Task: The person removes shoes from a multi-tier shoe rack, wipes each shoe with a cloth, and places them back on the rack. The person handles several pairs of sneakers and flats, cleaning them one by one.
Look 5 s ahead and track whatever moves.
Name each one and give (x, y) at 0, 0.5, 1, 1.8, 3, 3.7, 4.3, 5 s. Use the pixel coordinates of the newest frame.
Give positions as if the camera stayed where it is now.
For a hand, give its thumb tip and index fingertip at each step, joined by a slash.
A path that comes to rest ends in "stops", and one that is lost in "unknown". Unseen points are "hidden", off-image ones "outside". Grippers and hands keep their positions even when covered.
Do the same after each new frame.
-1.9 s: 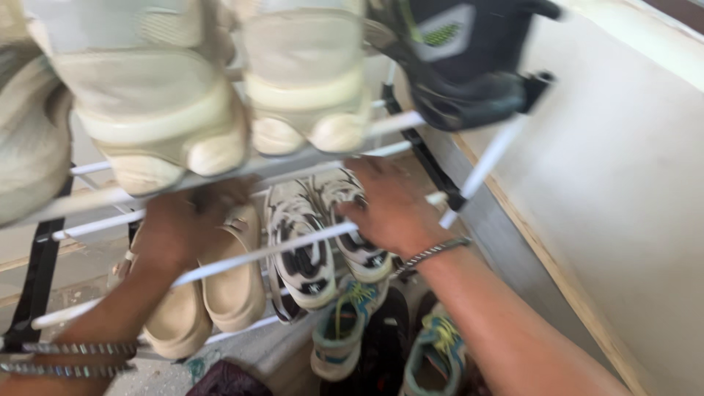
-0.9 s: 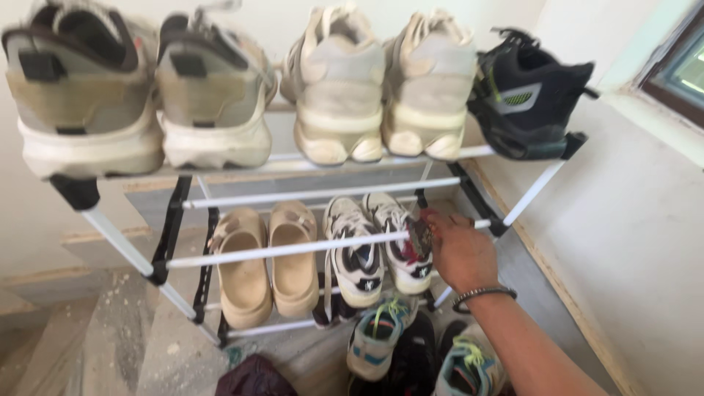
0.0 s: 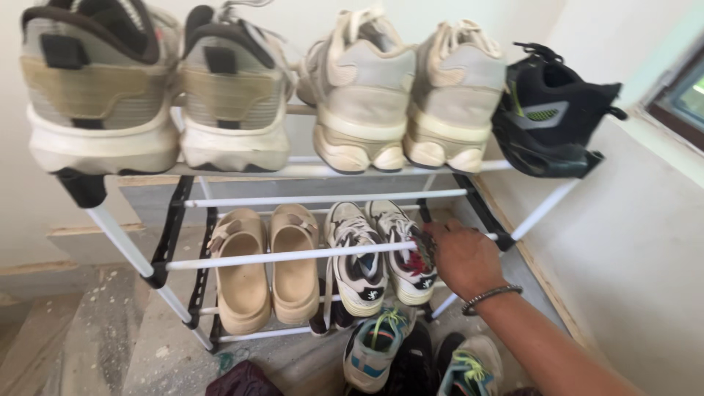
dark patterned cloth with red fringe: (422, 250) (416, 252) (336, 257) (232, 268) (466, 316) (466, 342) (501, 296) (493, 360)
blue and white sneaker with neon laces: (471, 369) (471, 369) (471, 369) (471, 369) (471, 369) (471, 369) (471, 369) (469, 385)
left hand: (405, 305)/(403, 261) (350, 325)/(350, 274) (313, 255)/(307, 206) (291, 229)/(283, 206) (441, 330)/(434, 289) (470, 302)/(472, 285) (501, 298)/(502, 285) (495, 390)/(470, 348)
right hand: (444, 243)/(430, 229) (430, 248)/(422, 230) (339, 258)/(331, 245) (273, 282)/(268, 252) (486, 315)/(472, 277) (479, 330)/(464, 309) (525, 306)/(524, 298) (504, 385)/(505, 379)

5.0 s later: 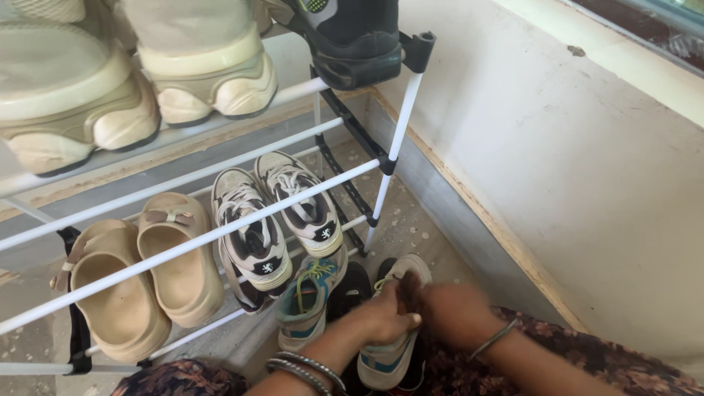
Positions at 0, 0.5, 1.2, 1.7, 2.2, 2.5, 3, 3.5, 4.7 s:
dark patterned cloth with red fringe: (411, 293) (427, 290) (414, 236) (285, 231) (279, 196) (177, 250) (219, 170) (160, 227) (131, 275)
blue and white sneaker with neon laces: (393, 324) (392, 322) (374, 253) (283, 216) (172, 239) (139, 231) (134, 219) (143, 201) (90, 230)
left hand: (415, 323)/(391, 287) (397, 292)/(369, 290) (389, 248)/(390, 231) (266, 231)/(236, 170) (133, 225)/(134, 185) (71, 209)/(106, 180) (8, 202)/(68, 174) (56, 173)/(100, 154) (36, 229)/(60, 189)
right hand: (423, 314)/(426, 307) (437, 296)/(448, 299) (422, 229)/(425, 210) (305, 252)/(290, 229) (288, 193)/(286, 169) (187, 269)/(160, 243) (223, 173)/(219, 153) (172, 243)/(160, 221) (129, 285)/(113, 240)

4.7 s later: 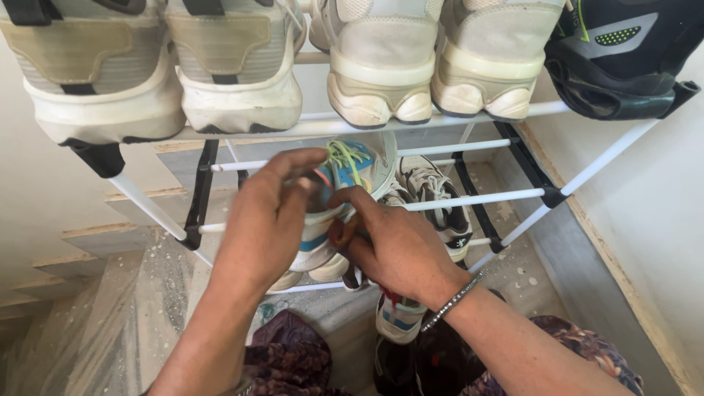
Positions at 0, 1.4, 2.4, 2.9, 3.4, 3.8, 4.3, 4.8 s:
dark patterned cloth with red fringe: (347, 235) (384, 248) (427, 259) (509, 242) (532, 248) (555, 256) (551, 236) (599, 243)
blue and white sneaker with neon laces: (339, 192) (326, 196) (345, 168) (465, 170) (505, 155) (522, 154) (518, 153) (513, 161)
left hand: (307, 181)/(322, 154) (311, 245)/(310, 198) (389, 212)/(395, 168) (466, 174)/(418, 130) (519, 179)/(471, 154) (541, 178)/(492, 145) (523, 184)/(485, 149) (487, 197)/(467, 156)
right hand: (344, 243)/(339, 204) (390, 255)/(376, 210) (431, 247)/(419, 203) (506, 242)/(501, 164) (521, 233)/(522, 154) (545, 215)/(548, 145) (538, 214)/(547, 140) (592, 212)/(601, 162)

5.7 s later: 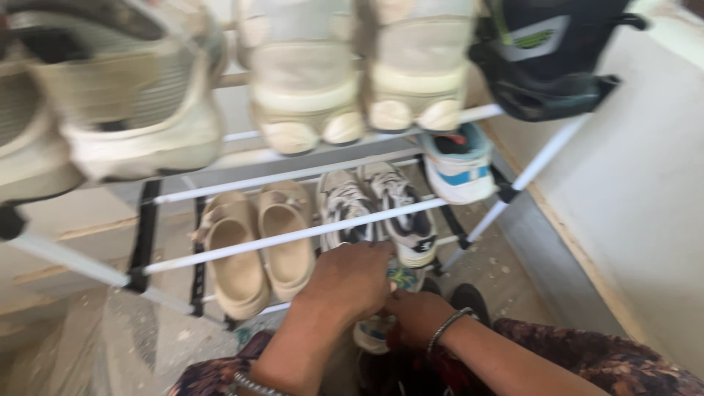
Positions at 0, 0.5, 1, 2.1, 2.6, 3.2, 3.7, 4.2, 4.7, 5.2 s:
dark patterned cloth with red fringe: (396, 333) (395, 352) hidden (435, 309) (475, 277) (442, 271) (428, 276) (430, 268) (434, 274) (442, 275)
blue and white sneaker with neon laces: (387, 303) (400, 311) (384, 371) (393, 223) (398, 222) (395, 222) (385, 227) (380, 224) (374, 226) (387, 228)
left hand: (384, 285)/(389, 255) (354, 300)/(354, 274) (385, 378)/(383, 348) (389, 209)/(402, 201) (391, 208)/(367, 177) (393, 218)/(404, 175) (369, 179)/(377, 165) (338, 165)/(350, 156) (325, 160)/(349, 162) (357, 196)/(353, 165)
right hand: (397, 340)/(385, 311) (401, 357)/(394, 346) outside (448, 304)/(440, 294) (469, 244)/(457, 242) (423, 214)/(417, 192) (404, 211)/(409, 198) (406, 209)/(408, 197) (398, 232)/(397, 210) (414, 222)/(434, 203)

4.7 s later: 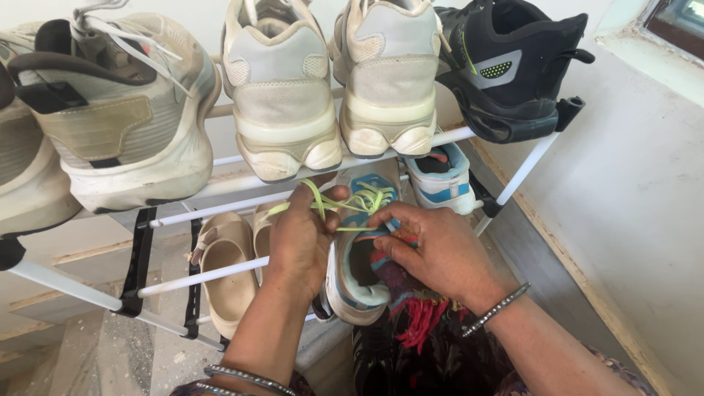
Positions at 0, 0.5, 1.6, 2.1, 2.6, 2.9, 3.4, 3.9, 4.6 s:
dark patterned cloth with red fringe: (412, 286) (422, 287) (417, 301) (413, 288) (463, 210) (384, 220) (437, 259) (375, 271) (388, 234)
blue and white sneaker with neon laces: (361, 242) (374, 245) (374, 233) (380, 229) (382, 248) (360, 251) (357, 250) (337, 242) (357, 255)
left hand: (307, 182)/(329, 183) (338, 215)/(334, 185) (376, 231)/(370, 198) (377, 241)/(382, 196) (373, 245)/(380, 204) (347, 244)/(350, 201) (337, 236)/(336, 200) (311, 228)/(305, 196) (337, 236)/(338, 204)
right hand: (377, 248)/(376, 226) (393, 237)/(412, 218) (387, 249)/(388, 226) (394, 230)/(400, 215) (486, 170)/(488, 151) (389, 239)/(388, 207) (442, 262)/(433, 234) (383, 299)/(378, 270) (389, 231)/(386, 209)

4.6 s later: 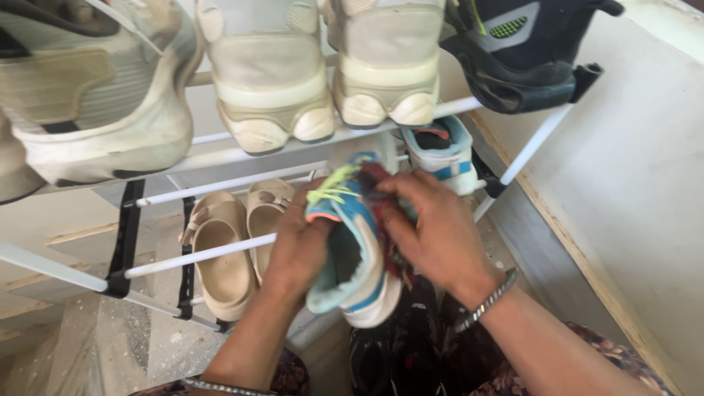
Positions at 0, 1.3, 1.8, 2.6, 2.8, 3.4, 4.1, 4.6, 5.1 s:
dark patterned cloth with red fringe: (385, 215) (456, 183) (388, 189) (417, 194) (390, 241) (427, 306) (439, 286) (428, 274) (419, 276)
blue and white sneaker with neon laces: (352, 236) (394, 267) (362, 259) (367, 266) (349, 261) (346, 219) (374, 183) (382, 179) (393, 175)
left hand: (330, 216)/(333, 183) (371, 267)/(388, 217) (335, 250)/(358, 204) (345, 266)/(376, 226) (330, 258)/(357, 227) (314, 190)/(320, 159) (349, 125)/(341, 115) (363, 132)/(349, 115) (384, 146)/(357, 138)
right hand: (387, 211)/(383, 188) (461, 162)/(462, 144) (389, 216)/(384, 197) (417, 185)/(423, 174) (386, 223)/(379, 214) (410, 288)/(402, 273) (450, 288)/(433, 261) (434, 272)/(417, 247) (433, 277)/(417, 214)

